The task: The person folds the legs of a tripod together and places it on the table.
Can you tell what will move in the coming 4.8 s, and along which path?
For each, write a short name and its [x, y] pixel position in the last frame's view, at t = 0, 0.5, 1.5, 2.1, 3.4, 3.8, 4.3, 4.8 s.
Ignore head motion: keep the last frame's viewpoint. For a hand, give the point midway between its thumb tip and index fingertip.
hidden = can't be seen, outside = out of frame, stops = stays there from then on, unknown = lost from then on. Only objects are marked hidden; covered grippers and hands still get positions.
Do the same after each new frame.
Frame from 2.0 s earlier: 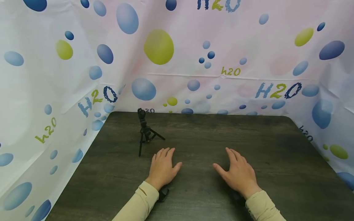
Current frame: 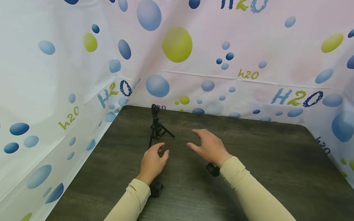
left hand: [166, 148] [155, 145] [151, 137] [152, 138] [152, 135] [151, 141] [150, 145] [151, 145]
right hand: [190, 138] [180, 132] [171, 121] [163, 114] [153, 104] stops

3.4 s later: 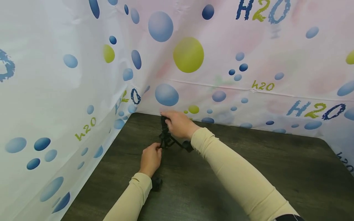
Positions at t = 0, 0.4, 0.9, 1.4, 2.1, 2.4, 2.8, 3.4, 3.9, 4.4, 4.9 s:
left hand: [160, 147] [159, 153] [159, 157] [159, 157] [160, 157] [159, 156] stops

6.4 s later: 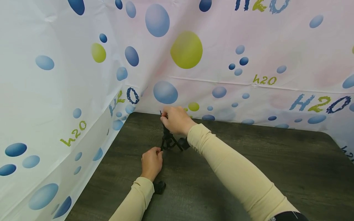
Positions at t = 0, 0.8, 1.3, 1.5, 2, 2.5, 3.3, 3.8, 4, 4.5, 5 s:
right hand: [161, 119] [161, 118] [161, 119] [161, 119] [161, 119] [161, 119] [161, 119] [161, 119] [161, 119] [160, 118] [178, 131]

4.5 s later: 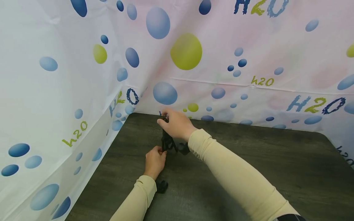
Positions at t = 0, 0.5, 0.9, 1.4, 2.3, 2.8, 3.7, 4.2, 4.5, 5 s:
small black tripod: [166, 135] [166, 135] [167, 135] [167, 136] [166, 135] [165, 134] [165, 142] stops
right hand: [160, 118] [178, 131] [176, 144] [174, 147] [174, 146] [173, 145] [173, 153] [172, 153] [172, 153] [173, 158]

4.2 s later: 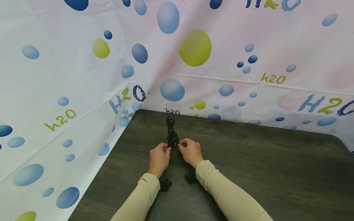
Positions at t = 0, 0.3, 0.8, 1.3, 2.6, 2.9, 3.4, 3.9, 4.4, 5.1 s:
right hand: [178, 144] [178, 145] [178, 149] [175, 153] [179, 144] [178, 146] [180, 147] [179, 148] [179, 149] [177, 154]

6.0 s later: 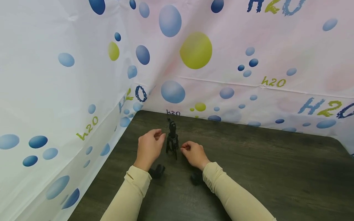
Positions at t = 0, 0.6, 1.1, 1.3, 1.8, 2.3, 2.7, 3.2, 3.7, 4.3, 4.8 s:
small black tripod: [173, 138] [175, 138] [175, 139] [175, 139] [174, 140] [173, 138] [172, 137] [173, 139] [171, 141] [170, 146] [170, 148]
left hand: [164, 133] [174, 124] [174, 125] [174, 125] [172, 125] [166, 122] [162, 122] [155, 126] [152, 129] [151, 138] [151, 143]
right hand: [180, 149] [178, 143] [177, 144] [177, 144] [177, 145] [180, 147] [183, 147] [185, 146] [184, 146] [182, 149] [180, 150]

